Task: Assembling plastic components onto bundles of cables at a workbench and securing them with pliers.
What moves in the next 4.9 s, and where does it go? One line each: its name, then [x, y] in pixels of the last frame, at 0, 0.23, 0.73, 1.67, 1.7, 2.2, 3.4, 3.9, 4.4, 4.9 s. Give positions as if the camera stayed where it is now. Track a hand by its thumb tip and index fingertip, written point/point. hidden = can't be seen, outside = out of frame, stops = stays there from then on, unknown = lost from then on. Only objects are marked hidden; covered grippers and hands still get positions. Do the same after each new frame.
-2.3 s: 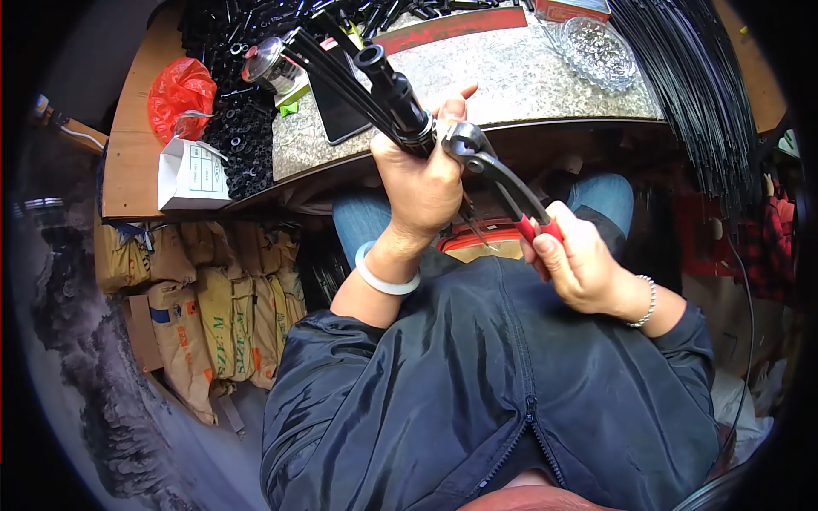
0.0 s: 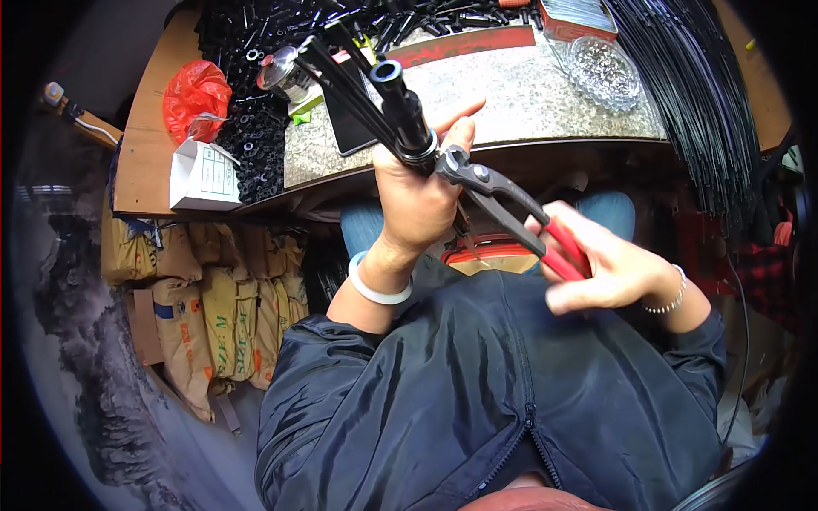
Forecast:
red-handled pliers: [514, 211] [528, 232] [516, 186] [575, 64] [564, 59] [565, 50] [544, 268] [502, 283] [494, 295] [564, 107]
black rib bundle with plastic sleeve: [414, 151] [427, 157] [424, 153] [400, 133] [387, 139] [391, 138] [455, 180] [462, 176] [450, 179] [445, 174]
left hand: [473, 127]/[478, 102] [480, 131]/[483, 103] [475, 125]/[478, 105] [468, 125]/[478, 109] [456, 125]/[466, 108] [458, 132]/[470, 116] [505, 162]/[515, 145] [514, 175]/[520, 140] [504, 167]/[513, 130] [492, 164]/[495, 146]
right hand: [559, 293]/[538, 236] [559, 314]/[531, 278] [553, 225]/[526, 185] [616, 92]/[623, 92] [609, 86]/[615, 86] [611, 76]/[613, 78] [516, 175]/[528, 154] [490, 192]/[504, 168] [476, 194]/[493, 173] [483, 163]/[499, 131]

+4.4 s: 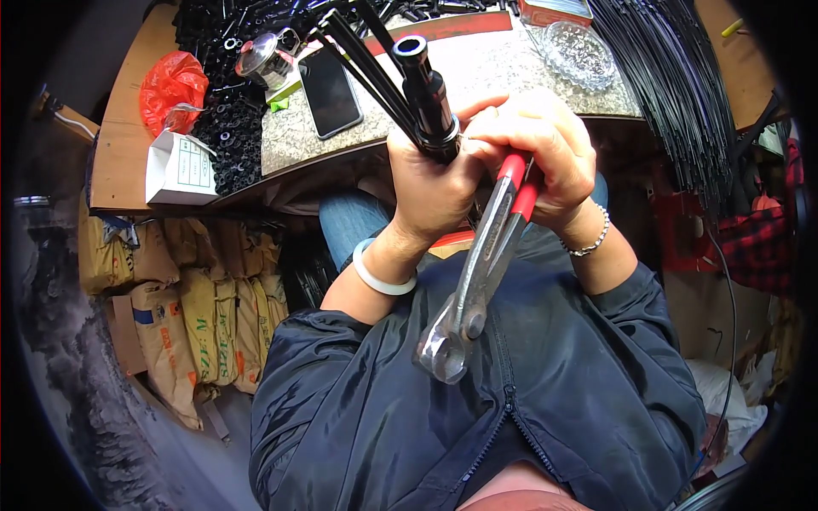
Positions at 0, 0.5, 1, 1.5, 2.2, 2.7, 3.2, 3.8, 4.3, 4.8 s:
red-handled pliers: [491, 250] [546, 74] [506, 147] [513, 139] [491, 97] [509, 90] stops
black rib bundle with plastic sleeve: [437, 146] [431, 143] [401, 119] [405, 121] [337, 120] [389, 178] [576, 206] [536, 161] [519, 190] [561, 157]
left hand: [489, 132]/[497, 98] [477, 132]/[478, 116] [443, 85]/[452, 70] [441, 90]/[455, 84] [374, 66]/[385, 36] [364, 129]/[351, 81] [429, 199]/[466, 208] [544, 101]/[553, 84] [500, 150]/[499, 125] [249, 129]/[243, 119]
right hand: [466, 153]/[483, 130] [470, 128]/[485, 97] [544, 190]/[521, 170] [542, 178]/[530, 180] [526, 134]/[519, 108] [485, 251]/[468, 222] [584, 182]/[562, 197] [501, 200]/[499, 147] [663, 129]/[619, 125] [521, 139]/[542, 109]

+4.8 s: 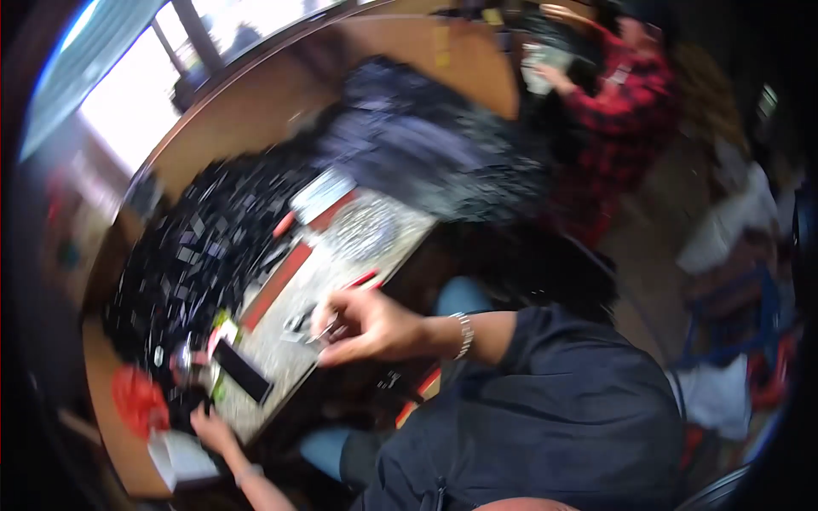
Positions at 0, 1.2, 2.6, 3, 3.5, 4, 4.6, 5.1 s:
black rib bundle with plastic sleeve: [358, 347] [326, 363] [329, 361] [331, 360] [326, 365] [326, 368] [327, 357] [330, 370]
round black plastic cap: hidden [254, 299] [268, 310] [269, 309] [279, 323] [279, 329] [282, 305] [282, 327]
left hand: [210, 407]/[201, 401] [241, 311]/[241, 279] [250, 320]/[254, 287] [250, 320]/[258, 291] [287, 340]/[273, 311] [287, 347]/[277, 317] [286, 340]/[247, 289] [290, 340]/[275, 314]
right hand: [326, 360]/[327, 332] [310, 349]/[315, 345] [308, 352]/[309, 352] [309, 350]/[308, 349] [308, 351]/[305, 350] [309, 338]/[302, 340] [300, 333]/[295, 330] [314, 332]/[307, 335]

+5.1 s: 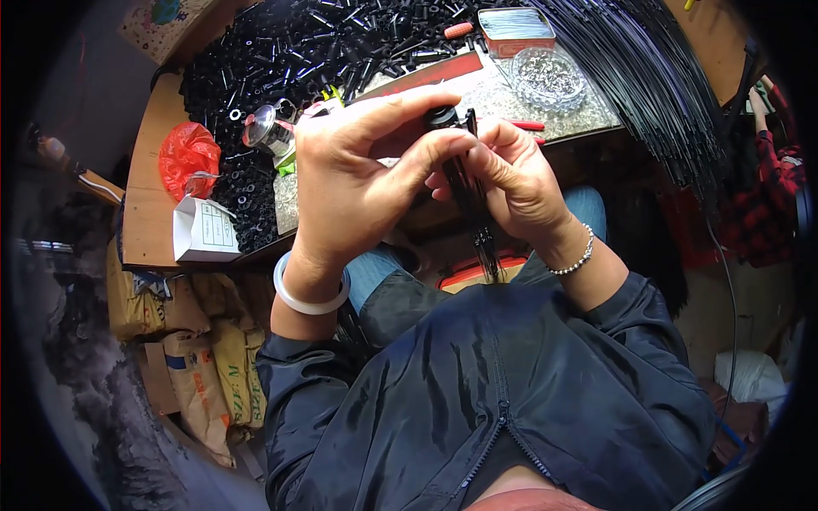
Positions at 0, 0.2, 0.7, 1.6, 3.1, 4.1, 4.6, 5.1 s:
red-handled pliers: [516, 129] [516, 129] [516, 129] [516, 129] [460, 133] [487, 154] [493, 186] [498, 232]
black rib bundle with plastic sleeve: [473, 202] [477, 202] [477, 208] [432, 196] [388, 216] [395, 207] [403, 216] [412, 220]
round black plastic cap: [442, 118] [439, 119] [446, 128] [407, 129] [334, 186] [365, 152] [385, 166] [387, 173]
left hand: [446, 138]/[445, 97] [451, 139]/[449, 93] [457, 152]/[459, 106] [453, 144]/[413, 53] [365, 154]/[385, 137] [387, 125]/[401, 103] [410, 139]/[423, 119] [421, 143]/[439, 127]
right hand: [478, 145]/[465, 145] [470, 154]/[461, 149] [469, 171]/[474, 137] [428, 177]/[427, 146] [482, 146]/[493, 137] [550, 192]/[565, 168] [546, 230]/[523, 177] [548, 291]/[521, 259]

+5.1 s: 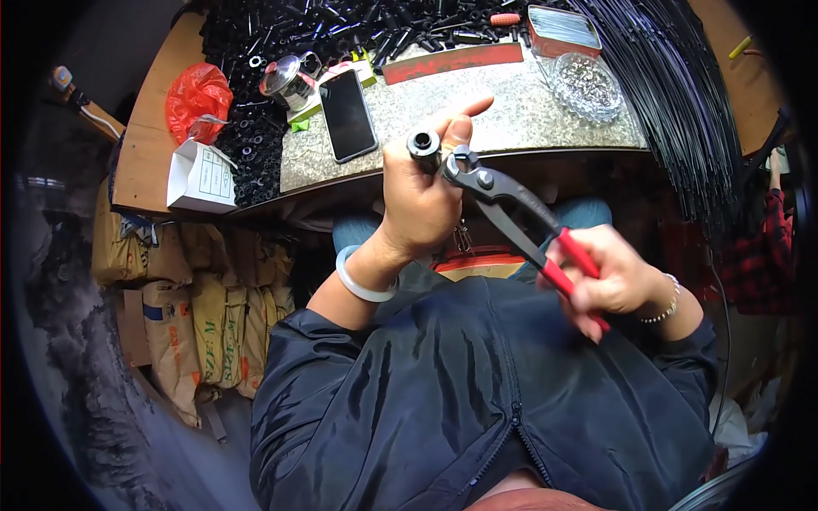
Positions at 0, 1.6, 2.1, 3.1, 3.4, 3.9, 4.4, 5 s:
red-handled pliers: [524, 227] [583, 77] [593, 67] [492, 273] [540, 239] [519, 170] [531, 153] [522, 137]
black rib bundle with plastic sleeve: [441, 198] [432, 189] [440, 186] [464, 197] [465, 194] [433, 164] [439, 168] [425, 156]
round black plastic cap: [423, 143] [425, 148] [430, 149] [465, 158] [464, 157] [400, 112] [421, 114] [407, 93]
left hand: [470, 119]/[485, 108] [472, 123]/[477, 98] [471, 123]/[481, 102] [507, 135]/[518, 114] [514, 161]/[516, 120] [441, 85]/[460, 72] [452, 96]/[467, 97] [440, 75]/[461, 70]
right hand: [566, 296]/[544, 259] [605, 95]/[611, 89] [611, 78]/[609, 70] [490, 188]/[498, 162] [497, 171]/[512, 137] [553, 207]/[520, 177] [563, 190]/[564, 196] [554, 168]/[570, 162]

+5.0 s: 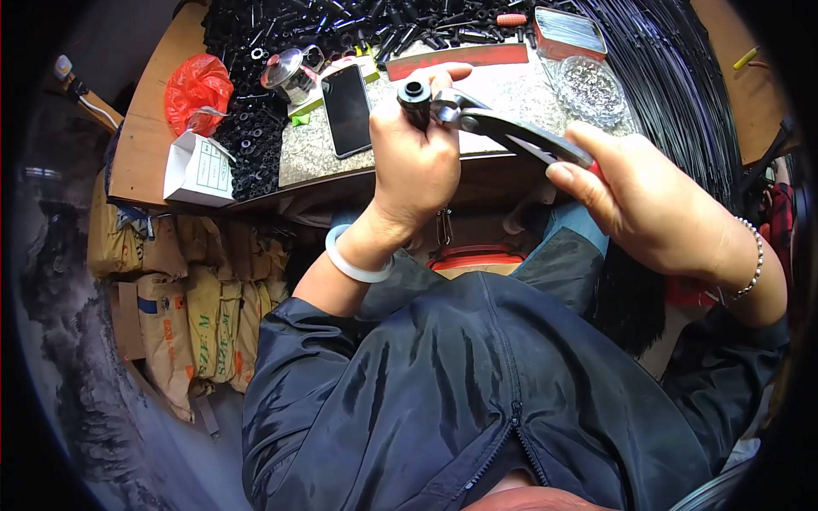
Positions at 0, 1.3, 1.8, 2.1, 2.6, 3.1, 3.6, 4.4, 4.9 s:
red-handled pliers: [527, 141] [550, 119] [550, 122] [548, 119] [555, 130] stops
black rib bundle with plastic sleeve: [427, 156] [253, 272] [309, 313] [309, 313] hidden hidden hidden hidden hidden
bunch of thin black ribs: hidden hidden hidden hidden hidden hidden hidden [687, 71] [689, 53]
left hand: [447, 76]/[468, 71] [291, 309]/[265, 300] [341, 356]/[309, 342] [375, 290]/[369, 282] [459, 255]/[462, 247] [464, 251]/[466, 241] [471, 251]/[473, 242] stops
right hand: [559, 174]/[575, 168] [555, 156]/[552, 134] [557, 156]/[554, 136] [566, 150]/[564, 130] [697, 111]/[708, 109] [709, 110]/[714, 108] [721, 112]/[719, 112] [710, 110]/[718, 109] [717, 91]/[723, 91]

